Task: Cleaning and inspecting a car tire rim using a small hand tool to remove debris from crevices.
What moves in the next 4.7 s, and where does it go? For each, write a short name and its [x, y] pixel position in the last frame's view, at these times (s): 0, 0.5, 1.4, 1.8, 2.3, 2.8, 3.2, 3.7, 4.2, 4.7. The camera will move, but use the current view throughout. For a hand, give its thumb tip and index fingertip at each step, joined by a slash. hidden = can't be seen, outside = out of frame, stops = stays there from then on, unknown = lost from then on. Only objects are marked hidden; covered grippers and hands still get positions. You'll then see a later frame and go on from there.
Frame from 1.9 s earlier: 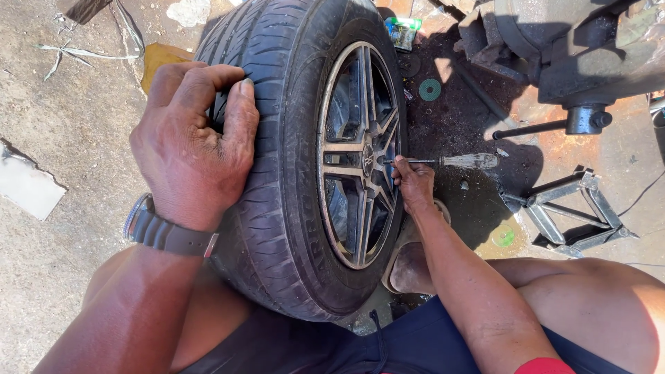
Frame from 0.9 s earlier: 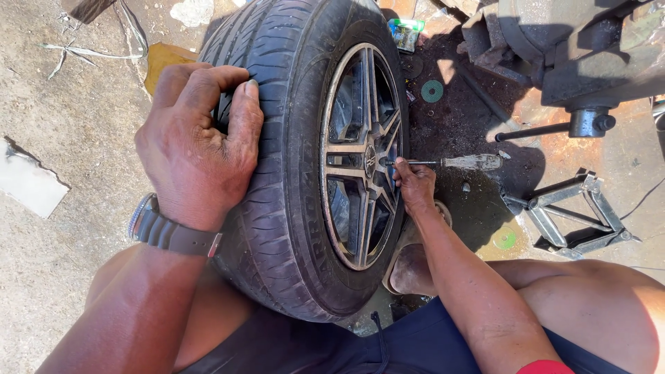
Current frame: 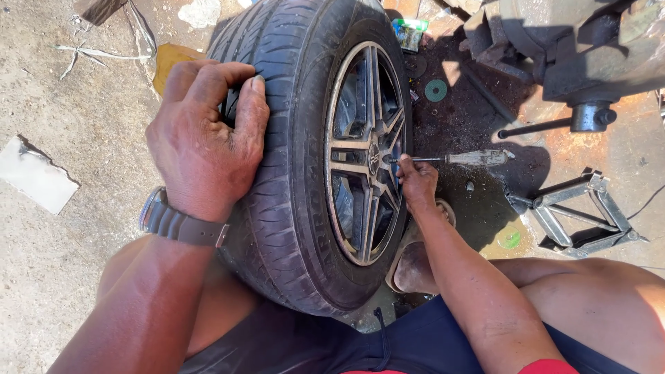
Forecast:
screwdriver with worn pale handle: [455, 159] [459, 174] [336, 210] [301, 187] [204, 60] [207, 51] [226, 50] stops
small dark valve cap: hidden hidden hidden [415, 228] [459, 192] [441, 133] [407, 146] [403, 155] stops
left hand: [256, 85]/[250, 75] [270, 107]/[268, 96] [326, 187]/[383, 236] [313, 182]/[382, 186] [223, 44]/[259, 84] [237, 46]/[260, 73] [259, 44]/[266, 45] stops
right hand: [405, 158]/[399, 166] [396, 165]/[394, 163] [380, 232]/[392, 205] [418, 236]/[416, 221] [470, 201]/[465, 177] [448, 137]/[451, 125] [408, 146]/[409, 138] [405, 159]/[403, 154] [407, 154]/[404, 156] [408, 154]/[405, 157]

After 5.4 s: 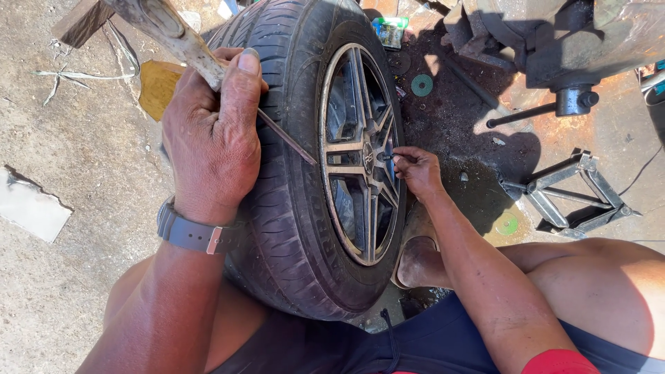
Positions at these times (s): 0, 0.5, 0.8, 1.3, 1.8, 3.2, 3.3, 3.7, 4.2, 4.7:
right hand: [396, 161]/[394, 151] [398, 163]/[393, 154] [400, 164]/[393, 152] [398, 166]/[400, 152] [398, 165]/[399, 156] [394, 160]/[396, 159] [393, 159]/[395, 159] [393, 150]/[398, 164] [392, 154]/[392, 166] [394, 164]/[391, 150]

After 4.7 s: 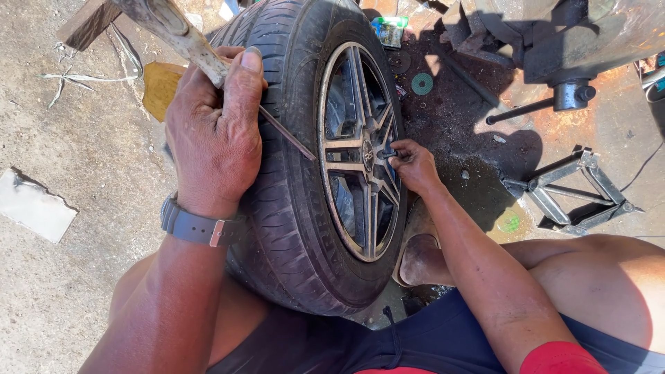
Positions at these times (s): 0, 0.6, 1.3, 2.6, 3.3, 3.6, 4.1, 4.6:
right hand: [394, 162]/[391, 148] [396, 150]/[402, 163] [394, 152]/[400, 164] [400, 148]/[393, 151] [397, 160]/[391, 150] stops

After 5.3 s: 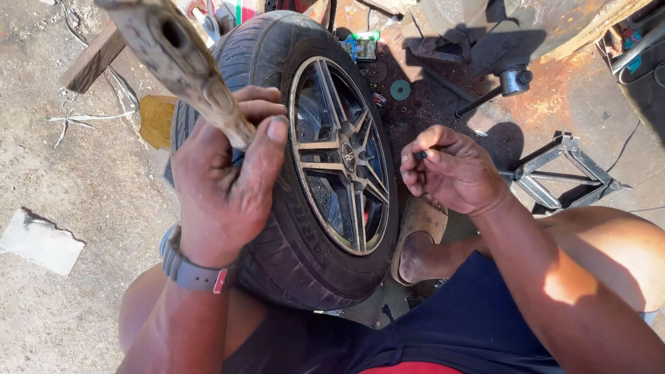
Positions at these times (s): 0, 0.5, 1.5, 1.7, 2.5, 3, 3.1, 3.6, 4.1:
car tire on alloy rim: [291, 161] [317, 175] [317, 175] [317, 175] [317, 175] [317, 175] [317, 175] [317, 175] [294, 169]
screwdriver with worn pale handle: [220, 109] [377, 158] [412, 187] [411, 186] [404, 181] [416, 187] [417, 190] [255, 104] [222, 85]
small dark valve cap: [420, 156] [450, 189] [461, 194] [459, 194] [446, 206] [474, 201] [476, 201] [434, 128] [386, 161]
left hand: [282, 128]/[281, 117] [403, 202]/[409, 186] [440, 231]/[436, 227] [439, 229]/[436, 227] [437, 222]/[434, 204] [438, 226]/[443, 221] [439, 230]/[443, 224] [296, 129]/[291, 125] [237, 92]/[215, 86]
right hand: [431, 157]/[426, 146] [463, 195]/[460, 179] [467, 203]/[473, 189] [466, 201]/[472, 187] [454, 204]/[455, 197] [487, 202]/[487, 192] [488, 202]/[487, 195] [446, 131]/[440, 120] [388, 164]/[384, 158]

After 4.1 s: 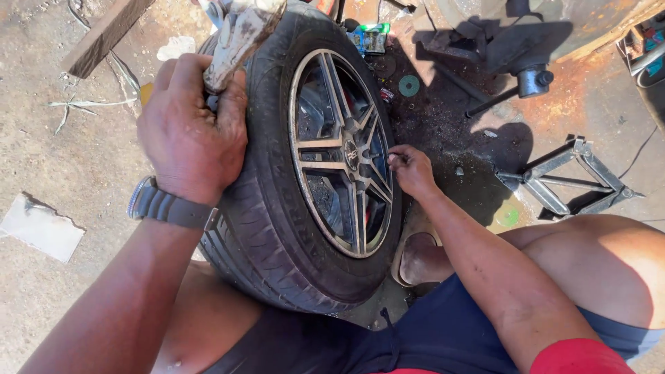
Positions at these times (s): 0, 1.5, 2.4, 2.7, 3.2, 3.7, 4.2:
car tire on alloy rim: [294, 159] [281, 153] [279, 151] [278, 156] stops
screwdriver with worn pale handle: [221, 69] [220, 78] [221, 76] [225, 80] [222, 79] [222, 80] [215, 82]

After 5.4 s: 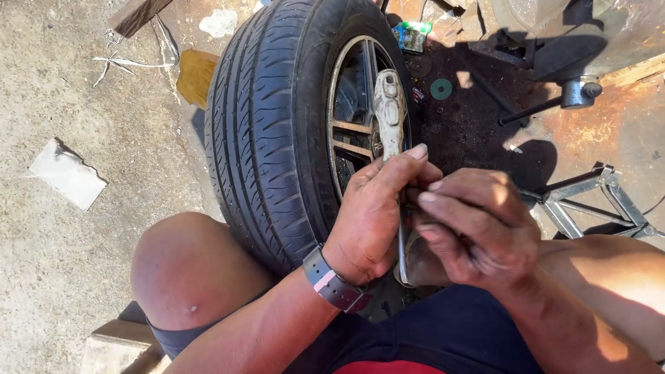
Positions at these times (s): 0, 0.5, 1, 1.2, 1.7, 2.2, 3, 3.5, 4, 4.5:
car tire on alloy rim: [309, 140] [309, 140] [309, 140] [299, 135] [312, 130] stops
screwdriver with worn pale handle: [394, 156] [433, 161] [498, 145] [464, 135] [455, 151] [453, 150] [452, 152] [452, 151] [446, 146] [448, 145]
left hand: [412, 154]/[433, 177] [454, 194]/[425, 186] [359, 72]/[317, 29] [282, 24]/[254, 24] [277, 18]/[261, 24] [276, 22]/[265, 23] [284, 25]/[269, 22] [284, 23]/[268, 18] [283, 23]/[268, 20] [281, 25]/[262, 24]
right hand: [421, 223]/[425, 202] [401, 256]/[400, 260] [420, 159]/[421, 150] [413, 137]/[417, 132] [419, 143]/[418, 145] [415, 144]/[415, 145] [415, 149]/[417, 149] [415, 146]/[413, 146] stops

